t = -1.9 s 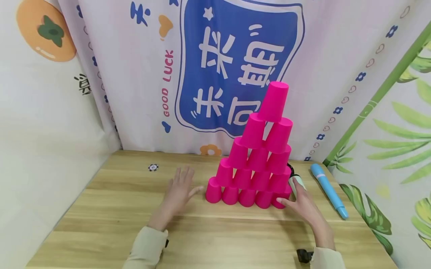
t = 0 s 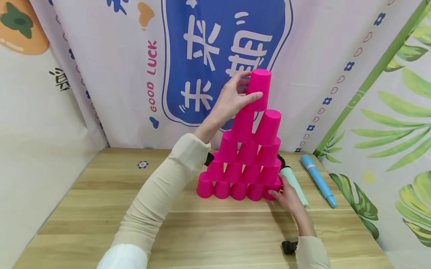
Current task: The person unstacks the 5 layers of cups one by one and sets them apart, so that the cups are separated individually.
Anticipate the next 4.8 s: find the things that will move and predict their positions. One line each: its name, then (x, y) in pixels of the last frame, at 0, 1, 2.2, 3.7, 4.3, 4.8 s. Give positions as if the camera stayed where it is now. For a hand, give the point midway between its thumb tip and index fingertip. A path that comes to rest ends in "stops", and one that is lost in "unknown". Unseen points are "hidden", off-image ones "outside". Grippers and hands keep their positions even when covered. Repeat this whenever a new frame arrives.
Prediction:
pink plastic cup: (259, 90) (197, 99) (181, 149) (176, 159) stops
left hand: (250, 84) (189, 96) (173, 147) (168, 157) (169, 153) (220, 111)

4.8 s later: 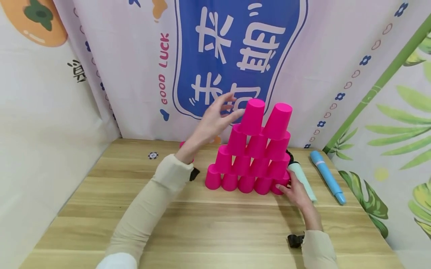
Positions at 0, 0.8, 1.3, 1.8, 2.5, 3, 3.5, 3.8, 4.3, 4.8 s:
pink plastic cup: (253, 117) (253, 117) (241, 105) (207, 107) (180, 136) (173, 148) (175, 155) (175, 156) (174, 159) (184, 157)
left hand: (231, 104) (248, 113) (234, 102) (201, 104) (173, 133) (166, 146) (167, 152) (167, 153) (166, 156) (206, 122)

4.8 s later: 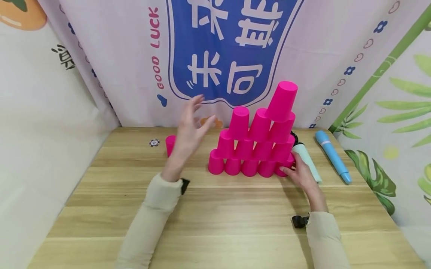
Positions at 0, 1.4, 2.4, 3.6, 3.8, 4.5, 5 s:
pink plastic cup: (282, 101) (277, 96) (226, 88) (182, 121) (187, 136) (185, 149) (184, 150)
left hand: (204, 108) (271, 89) (219, 84) (176, 117) (179, 131) (178, 145) (176, 146)

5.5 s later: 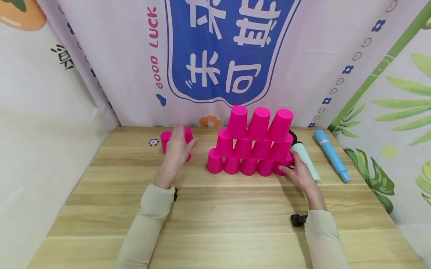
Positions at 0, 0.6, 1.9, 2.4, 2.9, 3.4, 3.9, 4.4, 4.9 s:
pink plastic cup: (237, 122) (237, 122) (192, 124) (161, 139) (161, 153) (165, 156) stops
left hand: (188, 134) (232, 118) (184, 122) (155, 137) (153, 150) (156, 153) (154, 147) (237, 121) (254, 120)

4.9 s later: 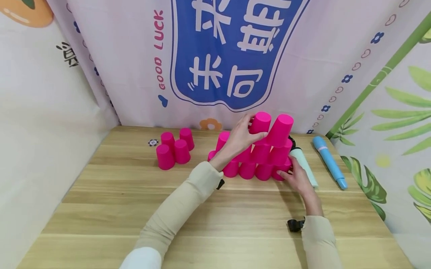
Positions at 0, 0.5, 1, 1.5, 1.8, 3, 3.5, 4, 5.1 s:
pink plastic cup: (259, 127) (253, 123) (233, 117) (198, 116) (186, 123) (146, 143) (148, 151) stops
left hand: (255, 124) (249, 121) (227, 114) (193, 114) (180, 119) (139, 140) (142, 149) (154, 130) (278, 124)

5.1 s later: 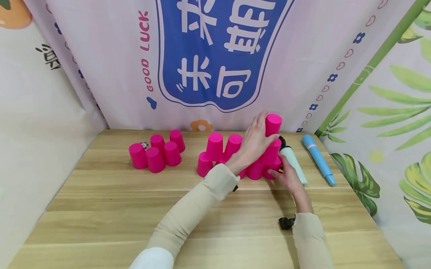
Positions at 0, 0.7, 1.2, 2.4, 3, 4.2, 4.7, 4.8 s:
pink plastic cup: (272, 128) (259, 126) (231, 121) (179, 149) (175, 163) stops
left hand: (266, 124) (254, 122) (228, 118) (173, 144) (168, 158) (212, 138) (209, 139) (207, 138)

